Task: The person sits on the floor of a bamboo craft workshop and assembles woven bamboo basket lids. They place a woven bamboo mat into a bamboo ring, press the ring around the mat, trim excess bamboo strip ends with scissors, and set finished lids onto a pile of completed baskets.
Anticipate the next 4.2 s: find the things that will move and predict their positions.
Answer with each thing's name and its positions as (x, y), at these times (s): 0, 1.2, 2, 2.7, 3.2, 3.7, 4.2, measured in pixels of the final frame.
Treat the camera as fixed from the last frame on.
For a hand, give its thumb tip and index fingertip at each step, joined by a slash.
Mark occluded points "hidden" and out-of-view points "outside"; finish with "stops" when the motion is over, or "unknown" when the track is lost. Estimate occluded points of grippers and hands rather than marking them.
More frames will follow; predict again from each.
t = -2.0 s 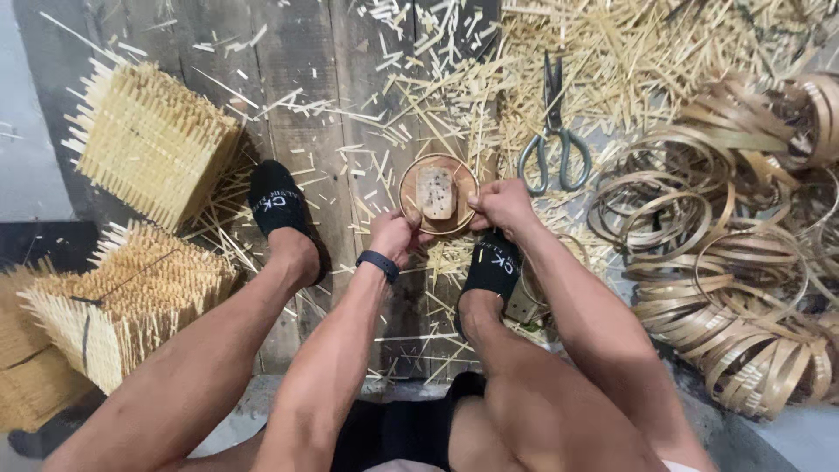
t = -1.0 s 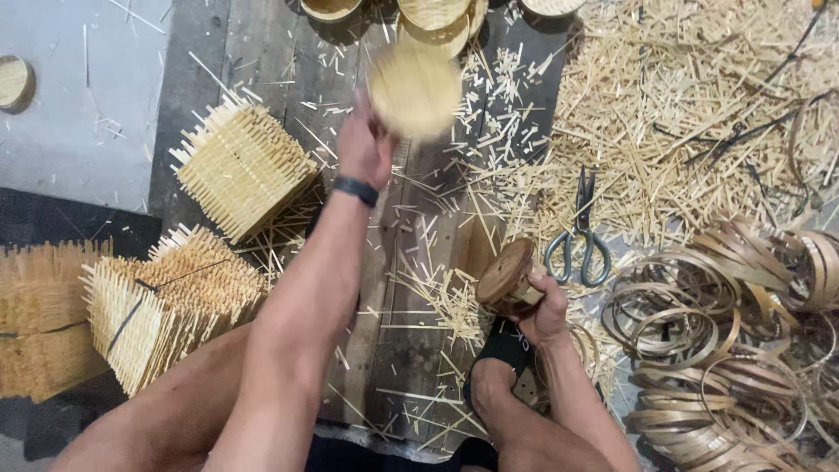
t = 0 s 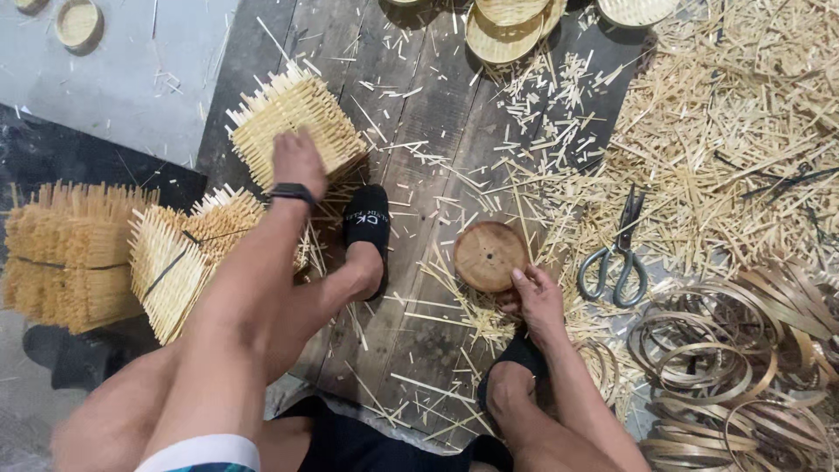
woven bamboo mat: (294, 127) (433, 148) (496, 272) stops
thin bamboo ring: hidden hidden (598, 386) (589, 391) (587, 338) (541, 350) (544, 366)
left hand: (319, 167)/(311, 133) (414, 195)/(418, 192) (454, 261)/(446, 247) (413, 226)/(385, 203) (565, 284)/(571, 278) (536, 229)/(533, 286) (529, 237)/(526, 294)
right hand: (515, 273)/(516, 267) (558, 265)/(538, 265) (537, 293)/(545, 291) (613, 412)/(614, 414) (602, 309)/(613, 293) (539, 301)/(540, 282) (537, 299)/(538, 285)

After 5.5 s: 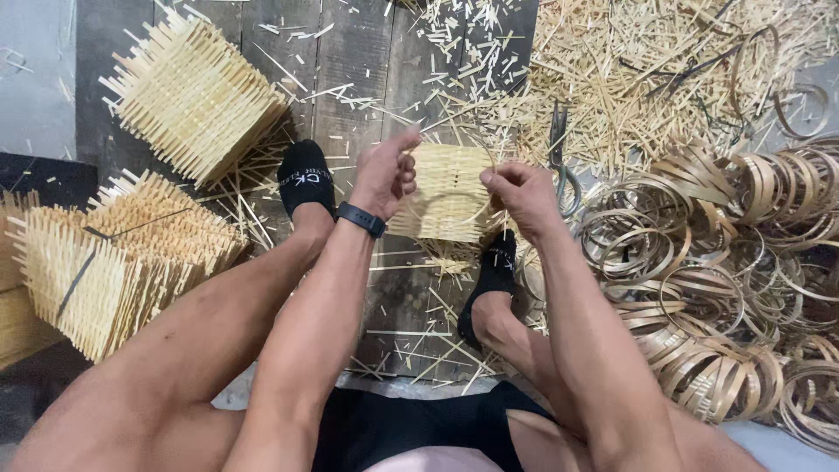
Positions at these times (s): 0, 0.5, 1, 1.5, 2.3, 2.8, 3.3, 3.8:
thin bamboo ring: (452, 184) (443, 199) (442, 199) (442, 198) (449, 199) (449, 198) (450, 201) (431, 196)
left hand: (413, 140)/(412, 150) (410, 185)/(404, 174) (411, 184)/(404, 176) (412, 183)/(406, 175) (453, 155)/(454, 154) (457, 152)/(452, 159) (455, 149)/(444, 159) (420, 156)/(409, 179)
right hand: (483, 174)/(486, 178) (478, 194)/(482, 192) (476, 191)/(481, 187) (477, 188)/(481, 184) (433, 230)/(430, 245) (475, 191)/(480, 200) (465, 169)/(475, 183) (423, 154)/(433, 162)

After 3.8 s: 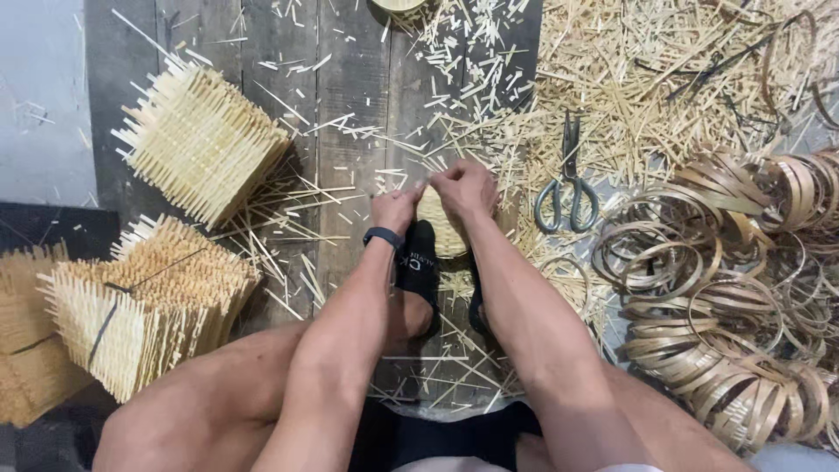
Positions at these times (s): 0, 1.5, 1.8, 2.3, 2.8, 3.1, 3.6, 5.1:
round wooden mold with block handle: hidden (441, 223) (439, 229) (458, 227) (464, 217) (464, 216) (476, 220) (471, 211)
large metal scissors: (568, 178) (568, 178) (568, 178) (572, 192) (572, 234) (512, 258) (531, 237) (521, 217)
woven bamboo mat: (439, 220) (460, 226) (466, 235) (482, 231) (478, 219) (477, 218) (490, 222) (486, 213)
thin bamboo ring: (439, 220) (440, 225) (441, 232) (458, 230) (463, 219) (464, 217) (476, 220) (471, 214)
left hand: (427, 176)/(417, 199) (457, 239)/(426, 195) (453, 243)/(417, 199) (458, 256)/(470, 201) (470, 245)/(465, 204) (474, 244)/(470, 201) (481, 247)/(475, 199) (448, 242)/(485, 221)
right hand: (429, 175)/(440, 181) (578, 258)/(577, 240) (635, 279)/(625, 273) (553, 230)/(580, 212) (538, 257)/(548, 254) (495, 271)/(498, 292) (533, 257)/(560, 241) (534, 233)/(558, 216)

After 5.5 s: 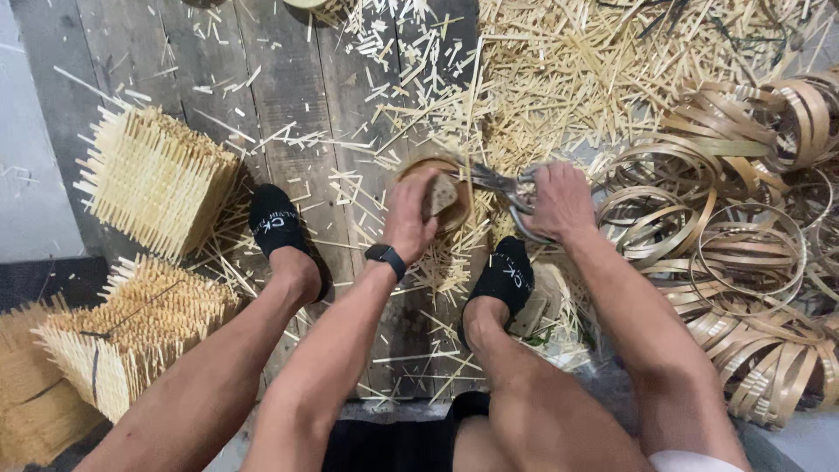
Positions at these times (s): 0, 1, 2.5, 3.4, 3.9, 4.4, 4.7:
round wooden mold with block handle: (437, 194) (437, 200) (446, 201) (444, 210) (454, 216) (491, 212) (483, 211)
large metal scissors: (511, 190) (510, 190) (543, 160) stops
woven bamboo mat: (437, 197) (438, 202) (442, 207) (442, 213) (446, 215) (371, 176) outside
thin bamboo ring: (437, 197) (438, 200) (442, 207) (442, 213) (446, 215) (371, 176) outside
left hand: (433, 218)/(433, 170) (439, 225)/(442, 177) (418, 194)/(430, 195) (423, 224)/(426, 213) (451, 192)/(446, 185) (358, 120)/(360, 129) (318, 27)/(339, 41)
right hand: (522, 206)/(543, 181) (529, 204)/(544, 191) (476, 205)/(470, 210) (465, 229)/(464, 232) (459, 207)/(450, 212) (513, 198)/(492, 197) (503, 194)/(484, 192)

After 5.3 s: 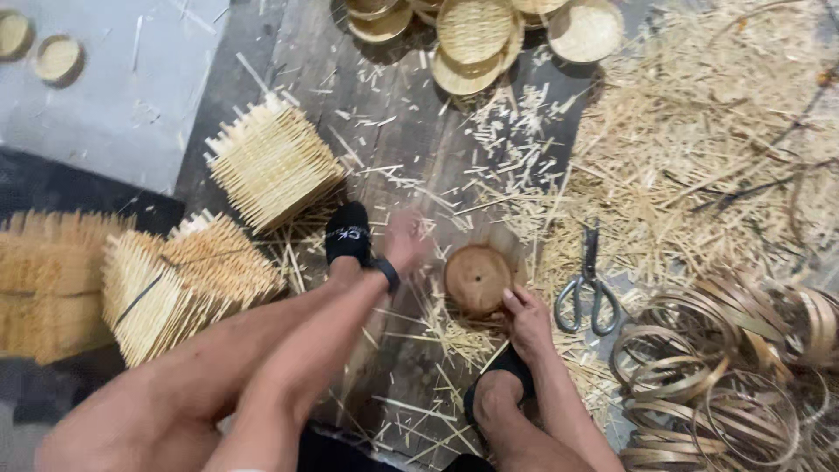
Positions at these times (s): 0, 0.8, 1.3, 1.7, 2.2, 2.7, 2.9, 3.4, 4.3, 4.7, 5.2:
woven bamboo mat: (273, 164) (378, 121) (468, 275) (462, 285) (471, 279) stops
thin bamboo ring: hidden hidden hidden hidden hidden (557, 297) (541, 329) (511, 339) (478, 268) (471, 277) (470, 277)
left hand: (432, 233)/(422, 214) (377, 182)/(384, 177) (441, 269)/(424, 247) (428, 279)/(425, 266) (484, 287)/(493, 279) (514, 252)/(534, 249) (519, 266)/(533, 270) (481, 206)/(492, 271) (458, 215)/(450, 233) (441, 260)/(442, 252) (441, 262)/(439, 252)
right hand: (504, 291)/(504, 284) (527, 280)/(513, 277) (494, 287)/(502, 284) (515, 300)/(533, 293) (717, 455)/(731, 454) (636, 353)/(654, 321) (569, 319)/(584, 288) (498, 275)/(503, 272) (530, 261)/(517, 264) (508, 277)/(514, 273) (507, 274)/(511, 271)

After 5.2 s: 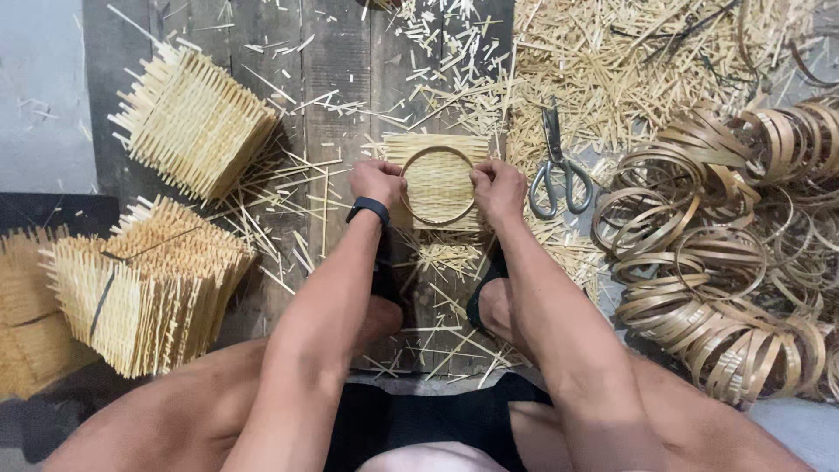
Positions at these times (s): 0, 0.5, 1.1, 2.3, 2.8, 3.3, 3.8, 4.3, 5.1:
round wooden mold with block handle: hidden hidden hidden (457, 171) (439, 182) (450, 179) stops
large metal scissors: (556, 160) (556, 160) (556, 160) (556, 160) (553, 164) (551, 209) (520, 193) (512, 185) (504, 182)
woven bamboo mat: (435, 180) (435, 180) (435, 180) (459, 174) (443, 184) (453, 180) stops
thin bamboo ring: (438, 185) (444, 186) (446, 188) (458, 174) (442, 184) (452, 180) stops
left hand: (404, 178)/(400, 168) (411, 168)/(407, 166) (452, 149)/(451, 141) (455, 163)/(456, 142) (454, 218)/(428, 168) (464, 214)/(469, 159) (464, 199)/(446, 157) (458, 195)/(452, 157) (463, 212)/(479, 181)
right hand: (473, 171)/(477, 167) (476, 175)/(482, 171) (441, 216)/(439, 229) (592, 140)/(602, 142) (539, 200)/(565, 183) (533, 216)/(551, 213) (528, 203)/(546, 195) (524, 203)/(548, 193) (525, 197)/(542, 188)

